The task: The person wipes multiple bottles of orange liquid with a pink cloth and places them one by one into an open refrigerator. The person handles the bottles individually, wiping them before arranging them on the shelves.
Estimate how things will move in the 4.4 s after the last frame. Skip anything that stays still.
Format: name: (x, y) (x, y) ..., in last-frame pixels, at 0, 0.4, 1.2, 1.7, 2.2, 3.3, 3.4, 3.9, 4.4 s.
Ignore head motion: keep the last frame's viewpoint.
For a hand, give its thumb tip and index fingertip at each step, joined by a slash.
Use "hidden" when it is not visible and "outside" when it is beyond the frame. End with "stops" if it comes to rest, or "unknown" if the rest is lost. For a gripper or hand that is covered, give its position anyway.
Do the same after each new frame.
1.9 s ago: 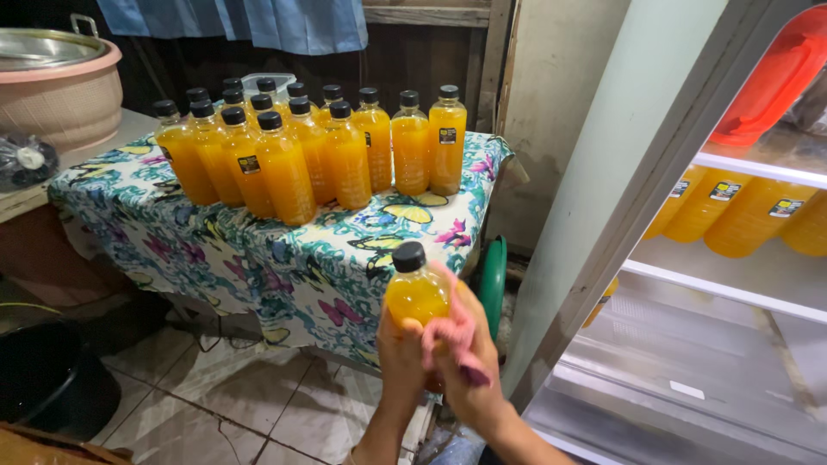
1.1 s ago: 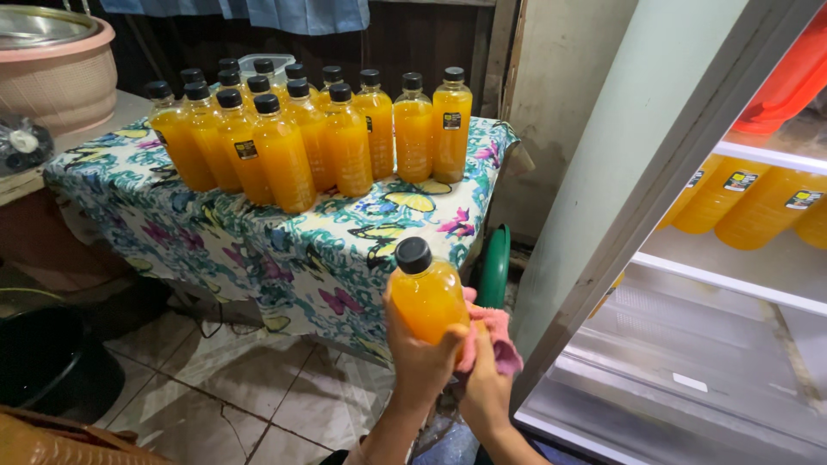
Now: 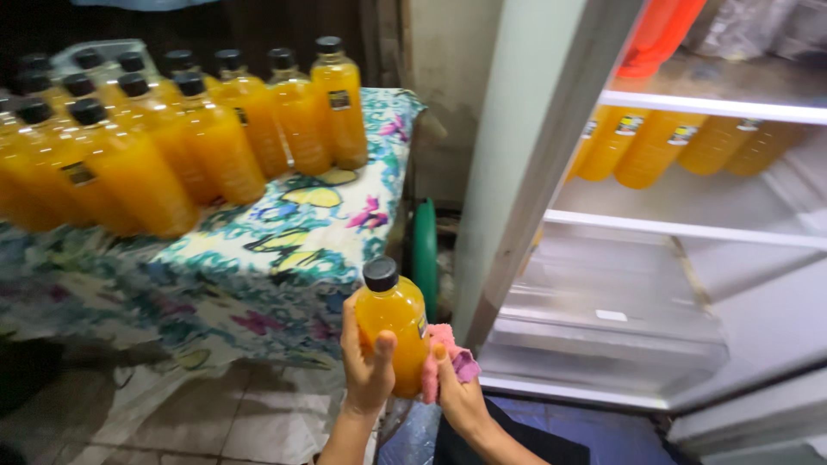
pink cloth: (448, 359) (565, 363) (588, 267) hidden hidden (573, 298) (572, 308) (405, 245) (315, 226)
orange juice bottle with black cap: (392, 329) (525, 351) (586, 251) hidden hidden hidden hidden hidden hidden
left hand: (385, 335)/(377, 292) (523, 361)/(517, 296) (537, 258)/(505, 232) (534, 261)/(502, 235) (531, 262)/(495, 236) (533, 254)/(506, 226) (535, 252)/(507, 223) (316, 263)/(320, 258) (185, 201)/(121, 200)
right hand: (437, 338)/(419, 336) (522, 386)/(540, 304) (566, 258)/(607, 241) (546, 218)/(554, 211) (540, 219)/(547, 205) (600, 290)/(588, 276) (603, 305)/(584, 282) (438, 226)/(416, 213) (333, 189)/(310, 185)

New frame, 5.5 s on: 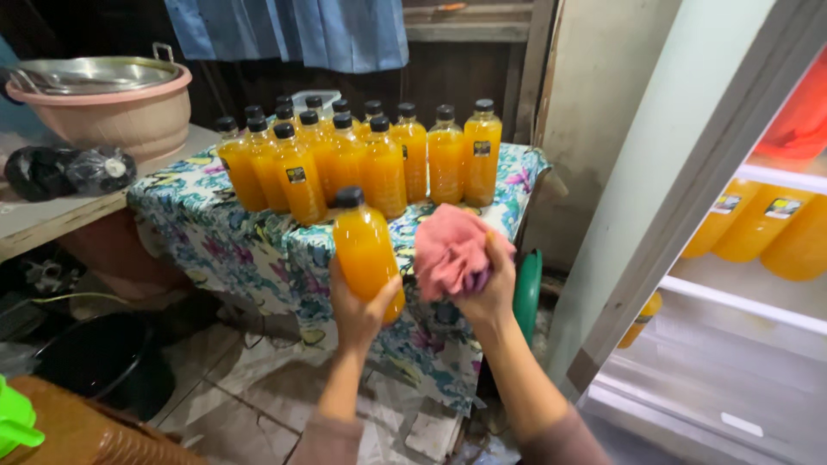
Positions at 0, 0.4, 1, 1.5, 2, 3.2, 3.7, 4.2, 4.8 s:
pink cloth: (452, 252) (464, 352) (517, 325) (490, 403) (535, 368) (511, 424) (589, 409) (697, 440) (721, 385)
orange juice bottle with black cap: (367, 256) (432, 323) (479, 363) (465, 331) (488, 406) (492, 376) (548, 397) (661, 408) (718, 358)
left hand: (394, 277)/(363, 252) (424, 346)/(431, 318) (475, 387)/(464, 335) (457, 346)/(454, 319) (448, 363)/(500, 363) (538, 394)/(492, 344) (579, 416)/(554, 374) (652, 411)/(647, 364) (664, 313)/(664, 300)
right hand: (492, 237)/(467, 226) (418, 367)/(468, 289) (497, 308)/(500, 286) (473, 387)/(482, 338) (515, 372)/(474, 323) (524, 373)/(498, 374) (574, 400)/(565, 364) (646, 442)/(671, 373) (692, 364)/(747, 352)

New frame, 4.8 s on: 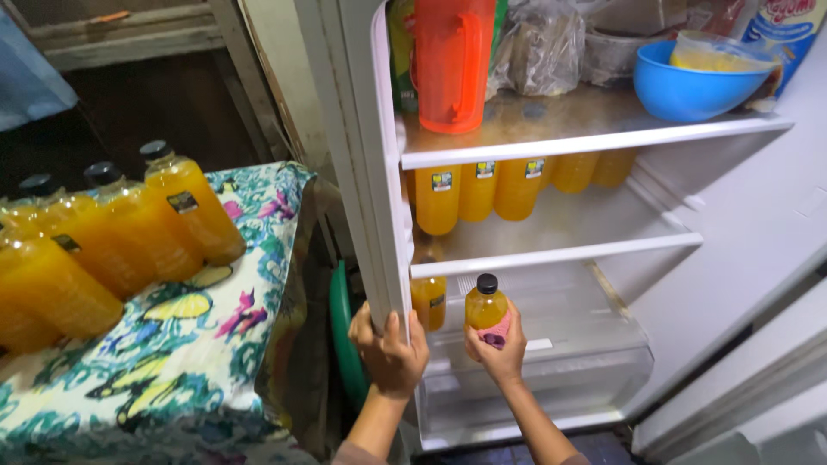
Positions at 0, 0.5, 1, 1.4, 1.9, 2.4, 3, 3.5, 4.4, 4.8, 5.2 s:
pink cloth: (495, 333) (494, 314) (493, 299) (492, 289) (425, 365) (144, 382) (138, 340) (129, 344) outside outside outside
orange juice bottle with black cap: (52, 284) (52, 284) (52, 284) (52, 284) (52, 284) (52, 284) (23, 272) (23, 281) outside outside outside
left hand: (412, 310)/(393, 310) (411, 315)/(393, 311) (409, 317)/(390, 311) (406, 314)/(389, 311) (369, 373)/(355, 350) (71, 419)/(63, 413) (89, 289)/(12, 294) (84, 285)/(10, 295) outside outside/(178, 460) outside
right hand: (471, 325)/(503, 295) (451, 262)/(466, 250) (450, 256)/(459, 236) (503, 270)/(494, 266) (442, 347)/(425, 318) (153, 361)/(131, 350) (158, 304)/(130, 295) (148, 307)/(120, 300) outside/(39, 387) outside/(112, 455) (130, 424)/(97, 461)

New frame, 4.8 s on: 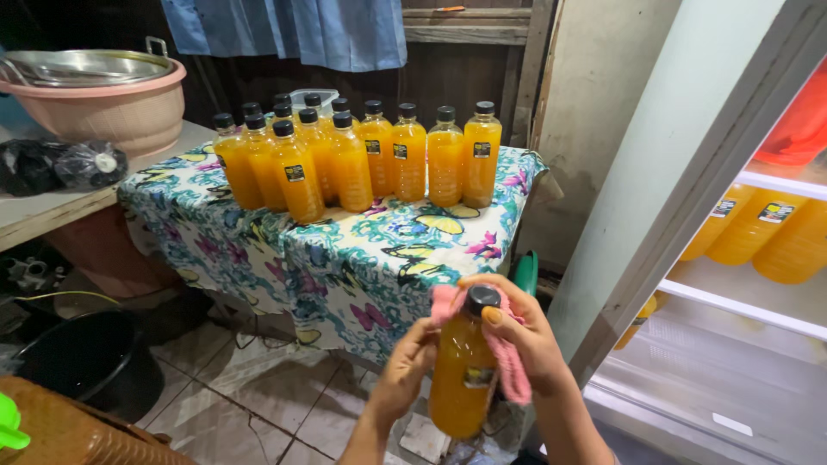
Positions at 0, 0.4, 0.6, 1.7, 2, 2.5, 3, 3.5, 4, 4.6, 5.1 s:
pink cloth: (498, 338) (508, 340) (464, 336) (531, 391) (565, 390) (582, 432) (652, 421) (719, 362) (683, 323) (713, 350) (663, 395)
orange juice bottle with black cap: (465, 366) (473, 362) (444, 329) (516, 357) (545, 370) (572, 384) (626, 419) (703, 371) (669, 325) (670, 315) (670, 315)
left hand: (440, 344)/(454, 324) (469, 359)/(463, 315) (441, 342)/(450, 311) (501, 364)/(507, 335) (516, 365)/(542, 344) (520, 339)/(571, 348) (591, 355)/(596, 359) (658, 333)/(644, 300) (648, 337)/(634, 303) (645, 337)/(631, 303) (592, 339)/(600, 318)
right hand: (487, 314)/(466, 287) (488, 272)/(451, 287) (464, 359)/(478, 310) (529, 404)/(550, 337) (563, 371)/(573, 320) (585, 415)/(610, 356) (649, 392)/(650, 363) (725, 342)/(734, 328) (692, 292)/(686, 295) (762, 334)/(747, 327) (730, 385)/(686, 354)

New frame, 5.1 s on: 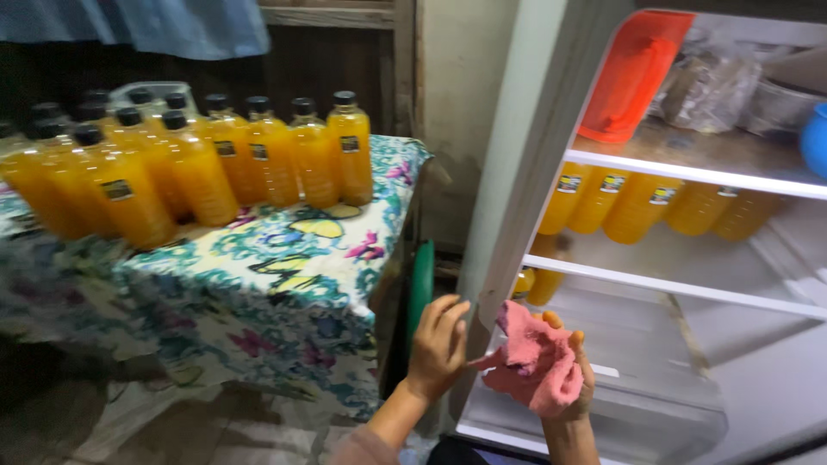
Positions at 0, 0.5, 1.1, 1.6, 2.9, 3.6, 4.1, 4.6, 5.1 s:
pink cloth: (532, 358) (345, 247) (305, 234) (303, 239) (332, 340) (356, 370) (333, 387) (379, 423) (394, 410)
orange juice bottle with black cap: (127, 192) (127, 192) (127, 192) (132, 180) (319, 368) (347, 379) (324, 347) (340, 361) (374, 383)
left hand: (460, 322)/(463, 302) (256, 286)/(248, 277) (165, 221)/(103, 219) (173, 205)/(106, 204) (351, 405)/(324, 345) (354, 398)/(346, 348) (320, 372)/(336, 343) (335, 387)/(321, 336) (382, 402)/(378, 365)
right hand: (582, 338)/(548, 316) (373, 212)/(348, 211) (339, 203)/(327, 209) (336, 204)/(324, 212) (310, 329)/(299, 285) (345, 339)/(347, 318) (328, 397)/(354, 335) (392, 370)/(366, 364) (382, 397)/(399, 331)

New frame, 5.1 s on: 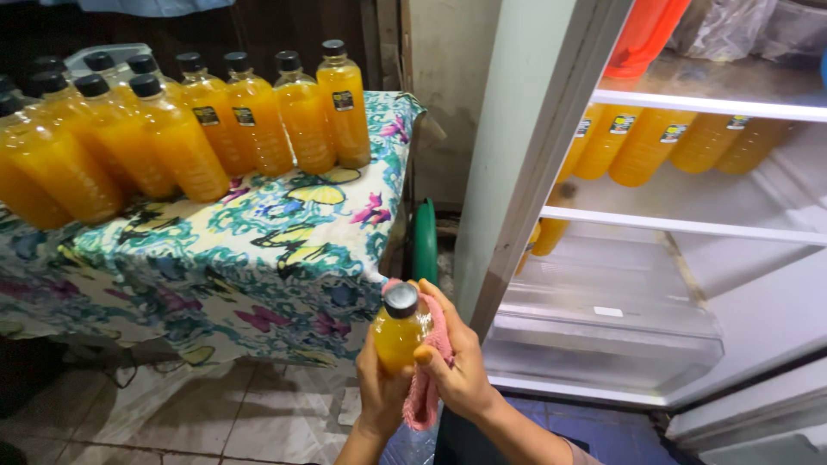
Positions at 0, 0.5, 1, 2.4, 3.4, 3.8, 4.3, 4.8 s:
pink cloth: (429, 362) (546, 345) (594, 309) (577, 291) (311, 218) (312, 218) (314, 220) (319, 218)
orange juice bottle with black cap: (402, 338) (515, 335) (579, 301) (545, 248) stops
orange juice bottle with black cap: (184, 145) (184, 145) (184, 145) (184, 145) (184, 145) (184, 145) (187, 137) (236, 239)
left hand: (415, 356)/(403, 321) (484, 345)/(497, 302) (528, 311)/(526, 266) (493, 311)/(525, 269) (228, 226)/(203, 216) (220, 157)/(154, 157) (225, 162)/(171, 157) (273, 261)/(231, 233)
right hand: (418, 350)/(424, 287) (508, 353)/(525, 287) (573, 292)/(607, 267) (596, 277)/(596, 271) (338, 171)/(301, 178) (334, 169)/(310, 178) (334, 172)/(310, 178) (345, 167)/(312, 175)

